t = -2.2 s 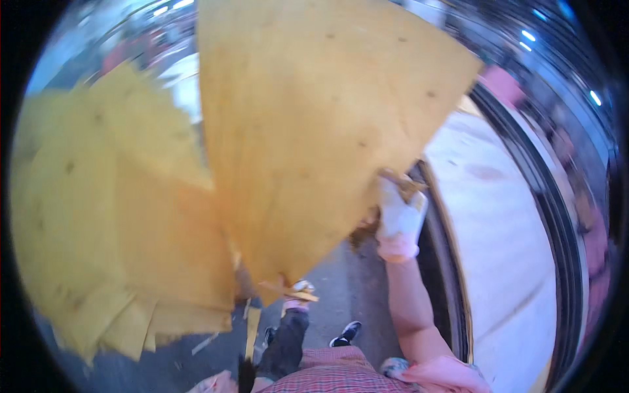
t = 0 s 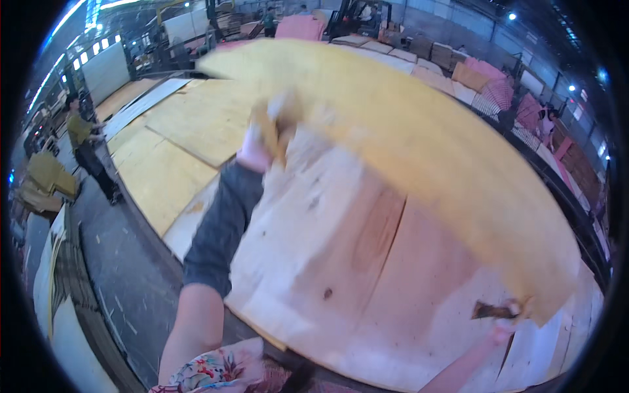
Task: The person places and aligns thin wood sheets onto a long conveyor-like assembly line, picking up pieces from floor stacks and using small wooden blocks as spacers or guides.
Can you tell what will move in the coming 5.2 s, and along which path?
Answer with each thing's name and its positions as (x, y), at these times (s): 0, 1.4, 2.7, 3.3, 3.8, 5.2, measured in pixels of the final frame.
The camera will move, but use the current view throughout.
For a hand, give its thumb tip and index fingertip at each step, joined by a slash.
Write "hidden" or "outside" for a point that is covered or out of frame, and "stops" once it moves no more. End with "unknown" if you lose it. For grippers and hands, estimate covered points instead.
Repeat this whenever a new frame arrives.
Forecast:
yellow wood veneer sheet: (418, 138) (352, 175) (341, 183) (373, 185) (395, 209) (395, 209)
dark-bladed hand tool: (494, 311) (388, 290) (402, 299) (366, 334) (337, 381) hidden
small wooden piece: (273, 138) (260, 207) (266, 210) (263, 215) (339, 359) hidden
left hand: (295, 130)/(297, 104) (264, 190)/(261, 194) (267, 193)/(269, 200) (265, 202)/(262, 207) (345, 358)/(354, 343) unknown
right hand: (525, 308)/(525, 300) (416, 278)/(414, 280) (429, 281)/(421, 284) (369, 309)/(369, 308) (340, 375)/(337, 374) unknown

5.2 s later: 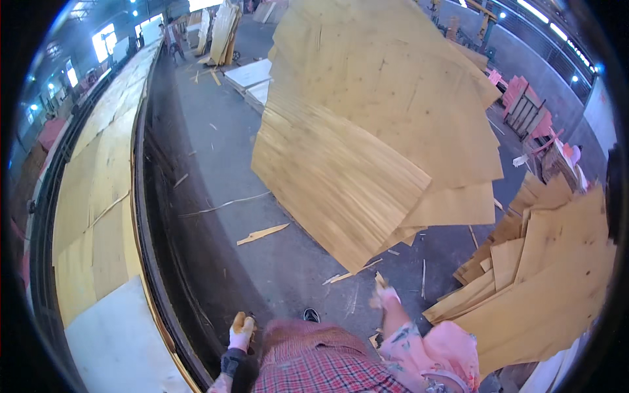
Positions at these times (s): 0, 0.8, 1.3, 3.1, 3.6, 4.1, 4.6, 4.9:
tan wood veneer sheet: (334, 182) (334, 182) (312, 192) hidden outside outside outside outside
dark-bladed hand tool: hidden (312, 93) hidden hidden (130, 367) (146, 365) (150, 370) (148, 359)
small wooden piece: (250, 327) (227, 178) (271, 142) outside outside outside outside outside
left hand: (240, 326)/(239, 323) (230, 170)/(233, 172) (272, 131)/(277, 137) unknown
right hand: (363, 279)/(362, 289) (314, 85)/(311, 91) (280, 126)/(282, 125) unknown

